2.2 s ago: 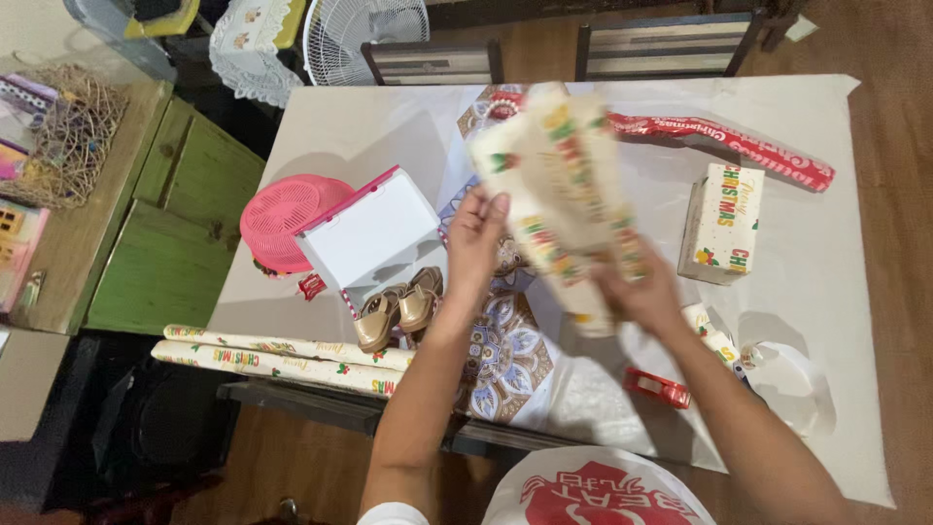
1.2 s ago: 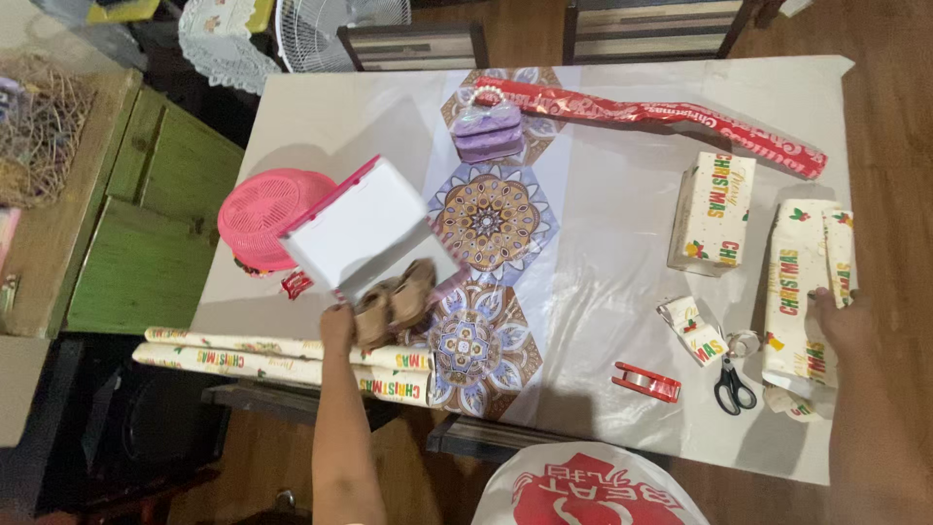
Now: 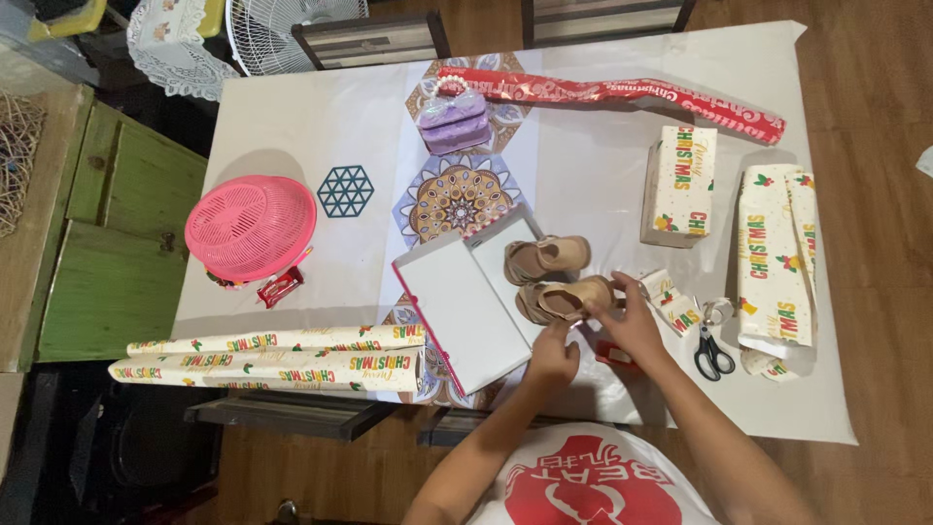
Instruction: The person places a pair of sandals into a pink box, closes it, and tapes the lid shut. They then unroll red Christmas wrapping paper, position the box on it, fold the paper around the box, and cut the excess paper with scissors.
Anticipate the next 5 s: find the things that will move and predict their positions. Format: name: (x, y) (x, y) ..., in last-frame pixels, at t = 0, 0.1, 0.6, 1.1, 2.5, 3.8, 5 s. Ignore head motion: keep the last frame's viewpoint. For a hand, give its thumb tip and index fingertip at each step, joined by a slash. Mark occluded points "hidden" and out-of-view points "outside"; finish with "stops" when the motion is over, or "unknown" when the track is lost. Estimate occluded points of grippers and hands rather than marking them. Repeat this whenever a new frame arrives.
pink striped shoebox with hinged lid: (493, 292) (493, 292) (496, 298) (496, 304) (496, 304) (496, 304) (580, 214)
tan and gold sandal: (564, 300) (564, 302) (608, 257) (651, 264) (679, 387) (595, 334) (385, 349)
tan and gold sandal: (547, 258) (547, 258) (547, 258) (547, 273) (477, 329) (443, 365) (378, 460)
left hand: (571, 345)/(571, 320) (568, 347)/(568, 323) (539, 299)/(527, 286) (522, 255)/(535, 249) (453, 287)/(461, 275) (598, 419)/(583, 367) (383, 367)/(387, 366)
right hand: (589, 307)/(614, 275) (578, 309)/(604, 275) (672, 289)/(665, 273) (693, 314)/(657, 289) (723, 438)/(770, 398) (603, 335)/(631, 301) (652, 233)/(649, 219)

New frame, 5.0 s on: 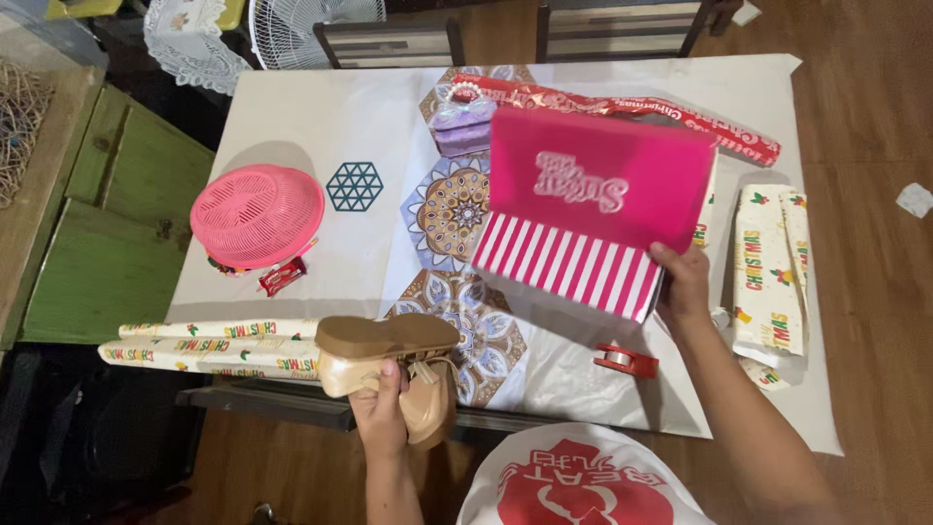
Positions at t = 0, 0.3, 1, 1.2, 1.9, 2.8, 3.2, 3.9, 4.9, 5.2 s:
pink striped shoebox with hinged lid: (590, 222) (591, 230) (604, 223) (579, 237) (521, 283) stops
tan and gold sandal: (382, 350) (378, 347) (393, 338) (396, 339) (545, 348) (601, 301) (630, 300) (615, 302) (582, 285) (566, 290)
tan and gold sandal: (427, 404) (419, 403) (424, 407) (428, 406) (488, 309) (550, 259) (572, 288) (553, 283) (547, 292) (536, 290)
left hand: (390, 359)/(393, 359) (374, 352)/(384, 364) (400, 355)/(403, 355) (407, 357)/(412, 362) (547, 384)/(558, 370) (581, 323)/(580, 305) (556, 281)/(558, 285) (559, 306)/(553, 304) (551, 311)/(560, 306) (558, 311)/(541, 311)
right hand: (655, 247)/(653, 234) (662, 227)/(641, 225) (667, 244)/(654, 232) (613, 274)/(613, 258) (565, 317)/(553, 312) (617, 305)/(596, 280) (644, 308)/(616, 290) (625, 298)/(609, 291) (578, 295)/(576, 300) (561, 283)/(540, 269)

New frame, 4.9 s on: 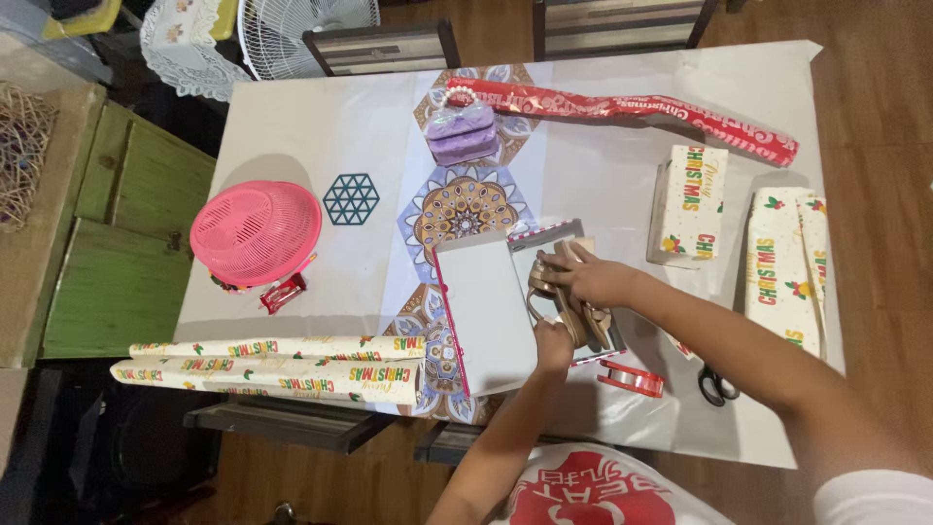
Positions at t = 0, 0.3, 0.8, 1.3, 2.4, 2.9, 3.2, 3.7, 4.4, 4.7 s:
pink striped shoebox with hinged lid: (522, 306) (522, 306) (520, 309) (533, 311) (558, 302) (571, 284) (560, 330) (539, 325) (544, 311) (522, 315)
tan and gold sandal: (586, 296) (570, 300) (562, 285) (556, 290) hidden hidden hidden hidden hidden hidden
red tape dispenser: (631, 379) (631, 379) (631, 379) (631, 379) (631, 379) (631, 379) (631, 379) (631, 379) (655, 374) (671, 372)
left hand: (556, 318)/(565, 313) (564, 318)/(546, 317) (490, 348)/(465, 329) (513, 368)/(504, 341) (495, 277)/(493, 277) (488, 282)/(483, 253) (485, 275)/(484, 287) (597, 313)/(599, 284) (621, 365)/(626, 323) (537, 407)/(566, 396)
right hand: (582, 307)/(580, 312) (565, 293)/(542, 279) (559, 299)/(572, 263) (570, 315)/(565, 294) (623, 278)/(635, 266) (656, 263)/(662, 244) (644, 264)/(620, 276) (629, 311)/(604, 300) (656, 395)/(662, 364) (674, 376)/(669, 366)

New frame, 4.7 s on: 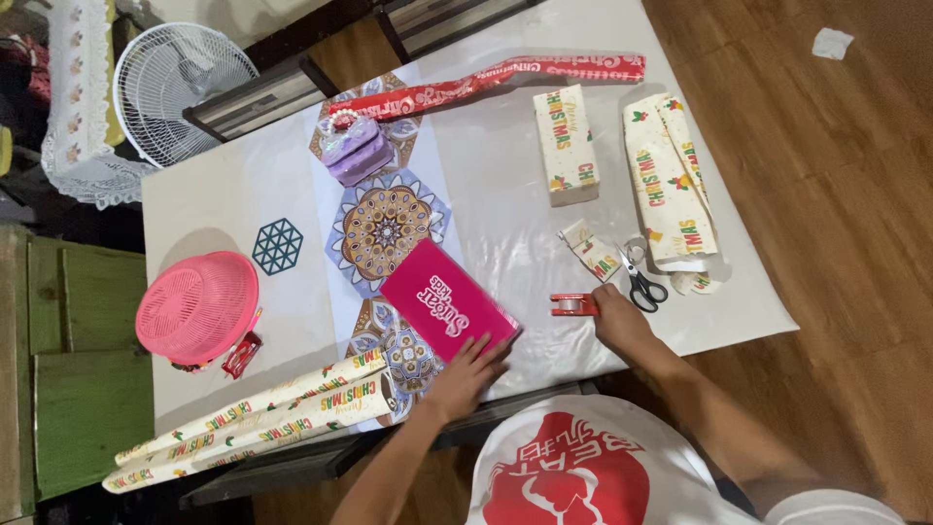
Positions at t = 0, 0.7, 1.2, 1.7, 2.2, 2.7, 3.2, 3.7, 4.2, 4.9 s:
pink striped shoebox with hinged lid: (449, 303) (435, 315) (435, 315) (435, 315) (447, 319) (438, 327) (469, 288) (478, 286) stops
red tape dispenser: (574, 305) (556, 306) (556, 303) (537, 310) stops
left hand: (487, 381)/(508, 362) (539, 316)/(551, 294) (550, 315)/(581, 299) (536, 321)/(541, 287) (459, 347)/(413, 341) (447, 351)/(405, 344) (452, 312)/(475, 294) (468, 300)/(439, 275) (469, 300)/(449, 272) (465, 295)/(443, 280)
right hand: (598, 308)/(592, 301) (582, 302)/(586, 305) (584, 309)/(592, 312) (581, 277)/(582, 257) (475, 310)/(494, 286) (471, 308)/(496, 293) (461, 317)/(501, 257) (489, 277)/(495, 269) (474, 280)/(475, 281) (462, 288)/(436, 273)

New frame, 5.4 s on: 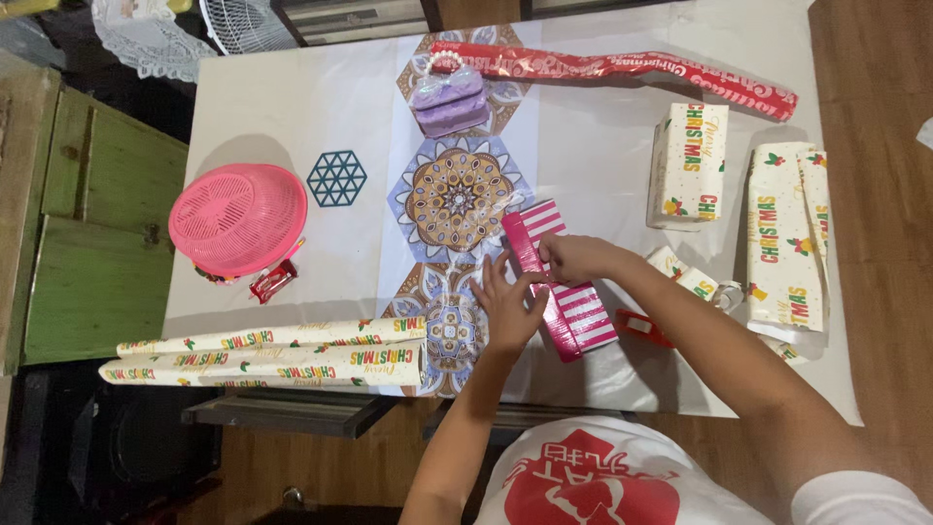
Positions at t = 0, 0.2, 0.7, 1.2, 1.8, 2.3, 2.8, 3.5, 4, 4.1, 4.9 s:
pink striped shoebox with hinged lid: (560, 281) (562, 283) (560, 284) (553, 282) (541, 249) (556, 268) (550, 262) stops
left hand: (548, 293)/(544, 285) (549, 295)/(544, 287) (547, 294)/(544, 286) (544, 293)/(503, 260) (521, 291)/(507, 270) (540, 313)/(515, 282) (609, 391)/(617, 378) (611, 347)/(643, 332) (610, 340)/(654, 334) (610, 339)/(654, 335) (639, 372)/(659, 340)
right hand: (555, 279)/(552, 259) (551, 286)/(551, 252) (556, 269)/(572, 248) (554, 279)/(578, 236) (563, 317)/(582, 269) (632, 337)/(643, 300) (658, 348)/(652, 333) (663, 340)/(665, 341) (665, 336)/(670, 335) (666, 336)/(667, 334) (680, 284)/(685, 282)

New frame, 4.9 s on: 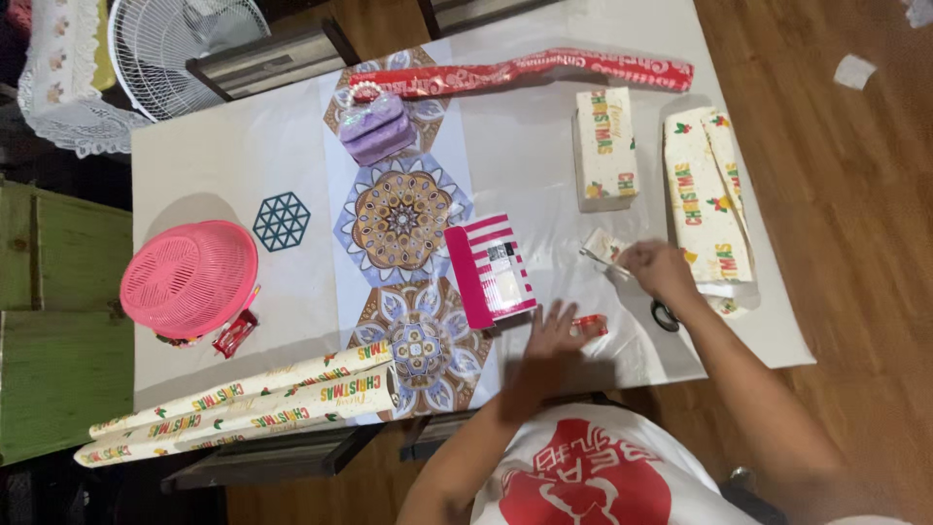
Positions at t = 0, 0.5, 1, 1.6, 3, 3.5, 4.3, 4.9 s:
pink striped shoebox with hinged lid: (490, 271) (494, 271) (496, 272) (496, 270) (496, 271) (500, 269) (508, 306) (478, 289)
red tape dispenser: (588, 327) (556, 344) stops
left hand: (594, 354)/(603, 320) (484, 324)/(474, 298) (486, 323)/(474, 296) (484, 321)/(473, 292) (488, 323)/(476, 293) (491, 326)/(480, 297) (459, 284)/(453, 278) (458, 323)/(439, 299)
right hand: (625, 261)/(630, 258) (501, 268)/(504, 271) (484, 270)/(495, 273) (484, 275)/(498, 269) (491, 281)/(502, 247) (484, 233)/(502, 210) (495, 303)/(507, 244) (523, 342)/(515, 292)

